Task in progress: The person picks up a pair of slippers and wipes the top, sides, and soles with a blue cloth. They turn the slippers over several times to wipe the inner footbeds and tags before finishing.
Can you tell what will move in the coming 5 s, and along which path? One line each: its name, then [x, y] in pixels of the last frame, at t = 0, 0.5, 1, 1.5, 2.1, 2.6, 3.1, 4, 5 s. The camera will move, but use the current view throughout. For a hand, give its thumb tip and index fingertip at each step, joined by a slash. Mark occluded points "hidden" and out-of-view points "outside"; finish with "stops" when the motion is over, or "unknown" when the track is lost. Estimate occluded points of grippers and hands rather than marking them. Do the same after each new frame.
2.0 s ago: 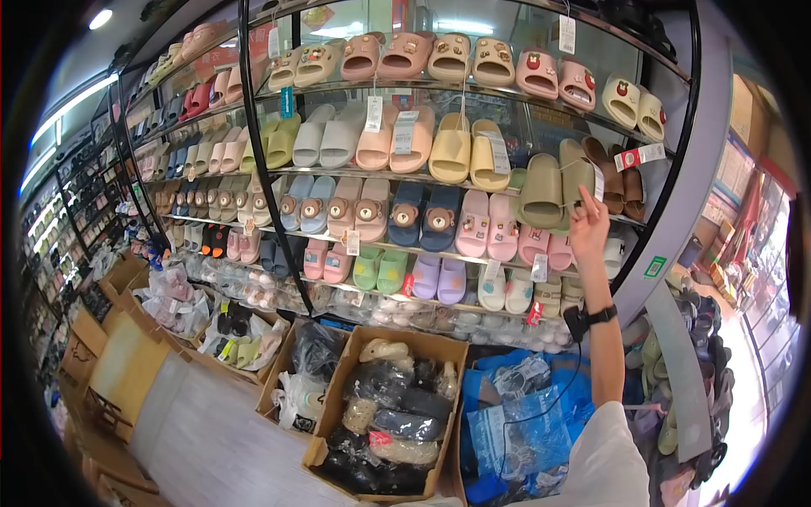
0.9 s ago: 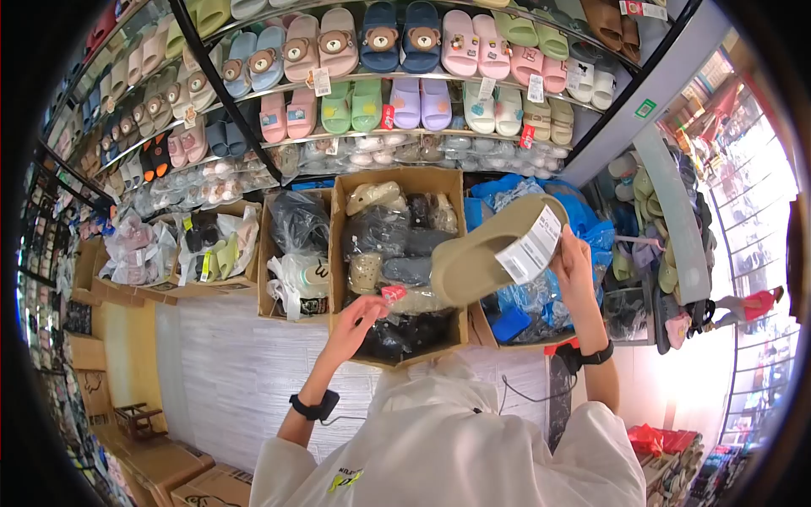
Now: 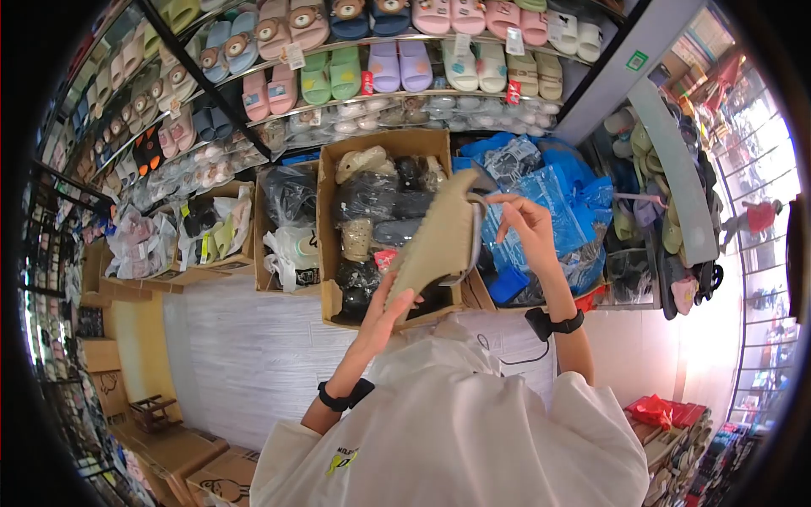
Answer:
pair of khaki slide slippers with white tag: [440, 238] [441, 256] [455, 295] [448, 280] [440, 280] [419, 294] [416, 268] [407, 273] [397, 273]
blue cloth with black trim: [509, 284] [509, 284] [506, 284] [530, 263] [549, 222] [544, 224] [519, 212] [490, 226] [456, 248]
left hand: [406, 290]/[412, 274] [418, 316]/[428, 306] [446, 357]/[435, 335] [434, 346]/[430, 327] [434, 351]/[422, 327] [416, 364]/[419, 346] [398, 342]/[404, 318] [388, 343]/[380, 315] [380, 338]/[378, 313]
right hand: [510, 205]/[505, 219] [523, 291]/[534, 287] [512, 284]/[522, 284] [541, 255]/[546, 260] [542, 247]/[551, 224] [528, 228]/[537, 209] [547, 206]/[537, 205] [524, 196]/[480, 198] [469, 214]/[463, 211]

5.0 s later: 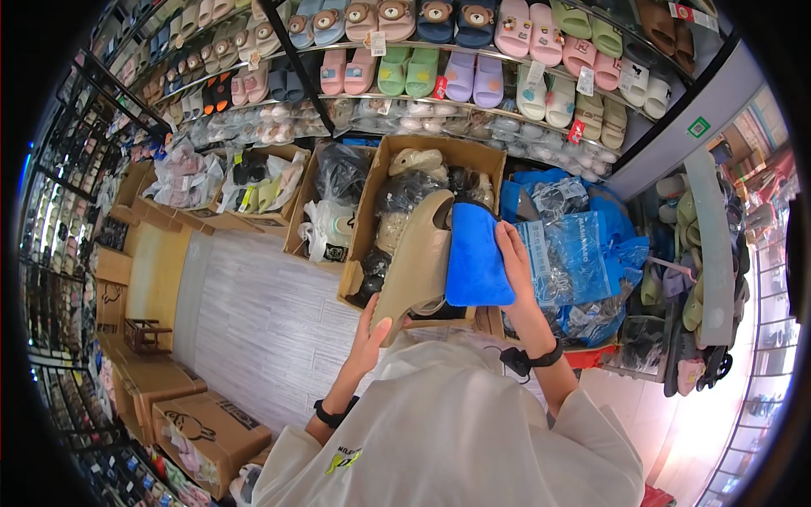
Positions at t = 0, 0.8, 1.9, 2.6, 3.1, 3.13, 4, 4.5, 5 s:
pair of khaki slide slippers with white tag: [418, 264] [418, 272] [423, 266] [459, 267] [464, 263] [467, 263] [457, 270] [407, 271] [378, 286]
blue cloth with black trim: [479, 255] [477, 266] [470, 263] [513, 251] [530, 258] [534, 257] [500, 298] [439, 293] [419, 283]
left hand: [383, 318]/[390, 297] [386, 321]/[397, 305] [400, 315]/[411, 295] [432, 321]/[428, 293] [433, 321]/[435, 290] [434, 323]/[438, 291] [422, 335]/[419, 297] [374, 323]/[378, 288] [358, 324]/[361, 287]
right hand: [500, 227]/[495, 223] [507, 233]/[495, 227] [464, 292]/[488, 247] [483, 276]/[505, 235] [516, 278]/[524, 244] [524, 266]/[534, 232] [480, 322]/[464, 313] [438, 313]/[411, 298] [407, 311]/[396, 280]

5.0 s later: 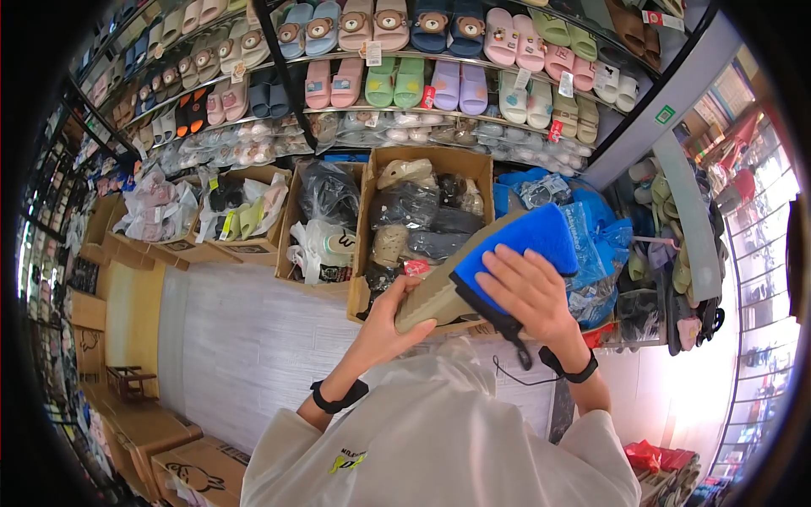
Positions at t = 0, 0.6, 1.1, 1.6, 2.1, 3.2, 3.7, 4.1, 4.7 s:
pair of khaki slide slippers with white tag: [446, 281] [447, 264] [424, 246] [434, 224] [405, 226] [450, 263] [454, 269] [449, 271] [439, 278]
blue cloth with black trim: [513, 264] [499, 276] [479, 264] [431, 306] [468, 301] [524, 315] [524, 323] [519, 321] [509, 318]
left hand: [433, 324]/[424, 287] [405, 318]/[414, 290] [381, 298]/[400, 277] [375, 284]/[388, 262] [345, 270]/[395, 265] [406, 338]/[413, 288] [418, 336]/[423, 294] [408, 335]/[415, 284] [398, 330]/[406, 280]
right hand: [499, 295]/[494, 263] [482, 302]/[478, 275] [466, 297]/[444, 272] [418, 334]/[394, 323] [466, 313]/[468, 282] [565, 302]/[516, 242] [560, 313]/[515, 244] [550, 317]/[510, 251] [539, 312]/[499, 257]

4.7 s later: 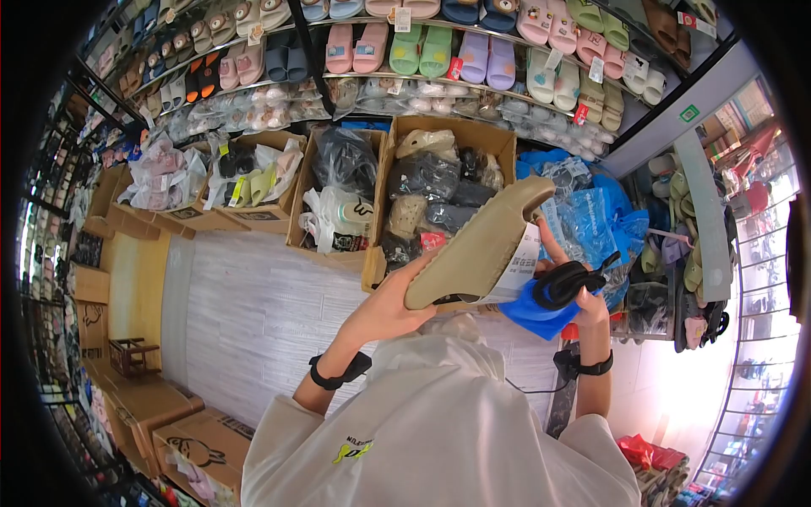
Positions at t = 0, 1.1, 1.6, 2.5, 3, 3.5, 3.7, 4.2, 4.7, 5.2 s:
pair of khaki slide slippers with white tag: [482, 251] [475, 260] [488, 257] [560, 258] [584, 224] [576, 217] [582, 222] [618, 245] [617, 256] [611, 262]
blue cloth with black trim: [551, 298] [582, 239] [547, 277] [637, 256] [648, 241] [640, 256] [643, 250] [679, 223] [678, 234] [676, 231]
left hand: [433, 305]/[444, 251] [446, 279]/[452, 258] [468, 272]/[475, 257] [541, 256]/[542, 252] [569, 240]/[569, 228] [562, 243]/[553, 228] [568, 245]/[562, 232] [599, 276]/[601, 248] [591, 283]/[599, 254] [592, 283]/[591, 257]
right hand: [586, 294]/[541, 234] [593, 257]/[590, 221] [540, 300]/[529, 284] [612, 288]/[625, 253] [638, 266]/[644, 244] [630, 285]/[636, 263] [632, 274]/[642, 254] [675, 234]/[676, 204] [672, 243]/[680, 217] [672, 242]/[671, 215]

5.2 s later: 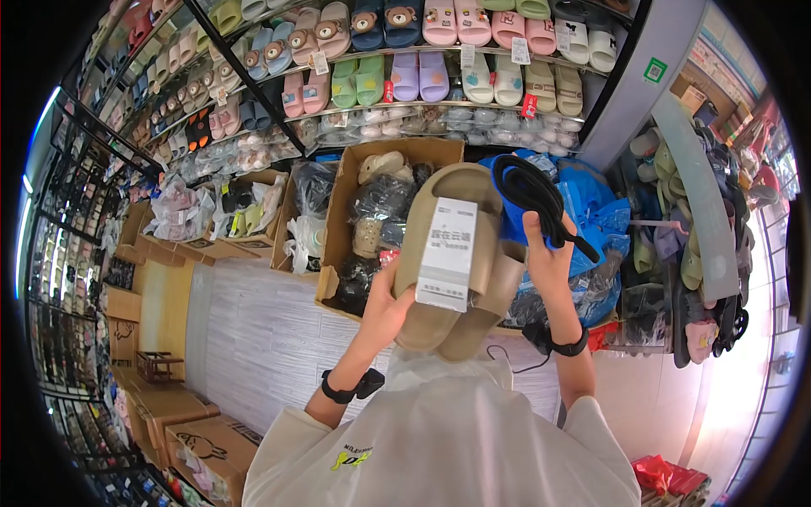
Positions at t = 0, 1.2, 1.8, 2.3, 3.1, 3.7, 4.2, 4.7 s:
pair of khaki slide slippers with white tag: [456, 260] [436, 244] [421, 240] [393, 224] [337, 211] [334, 222] [294, 231] [316, 247]
blue cloth with black trim: [528, 200] [496, 256] [466, 282] [446, 271] [383, 291] [388, 269] [355, 303] [334, 288]
left hand: [420, 285]/[424, 256] [395, 257]/[425, 247] [373, 239]/[414, 231] [360, 235]/[402, 219] [310, 224]/[353, 209] [339, 252]/[347, 232] [277, 242]/[315, 226] [291, 251]/[319, 238]
right hand: [514, 218]/[519, 180] [474, 306]/[479, 261] [459, 311]/[432, 304] [425, 299]/[415, 263] [384, 318]/[355, 302] [380, 283]/[362, 251] [352, 329]/[343, 291] [331, 309]/[322, 277]

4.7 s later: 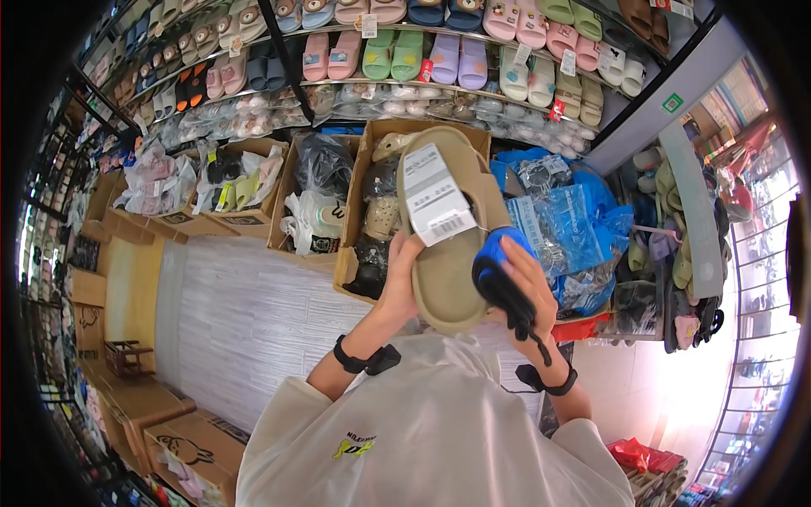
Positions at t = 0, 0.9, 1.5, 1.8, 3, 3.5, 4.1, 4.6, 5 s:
pair of khaki slide slippers with white tag: [449, 228] [465, 242] [457, 238] [461, 235] [414, 198] [413, 202] [439, 224] [469, 258] [495, 246]
blue cloth with black trim: [504, 276] [543, 221] [526, 244] [526, 241] [450, 305] [482, 282] [512, 286] [564, 296] [583, 272]
left hand: [419, 230]/[443, 217] [422, 248]/[451, 243] [424, 249]/[438, 219] [429, 244]/[437, 211] [370, 203]/[395, 192] [357, 214]/[381, 200] [386, 235]/[395, 203] [408, 252]/[424, 224] [413, 240]/[418, 216]
right hand: [487, 300]/[498, 264] [521, 252]/[516, 227] [513, 273]/[506, 257] [492, 277]/[504, 246] [450, 328]/[419, 328] [480, 296]/[469, 259] [528, 274]/[507, 251] [579, 259]/[553, 249] [590, 251]/[564, 239]

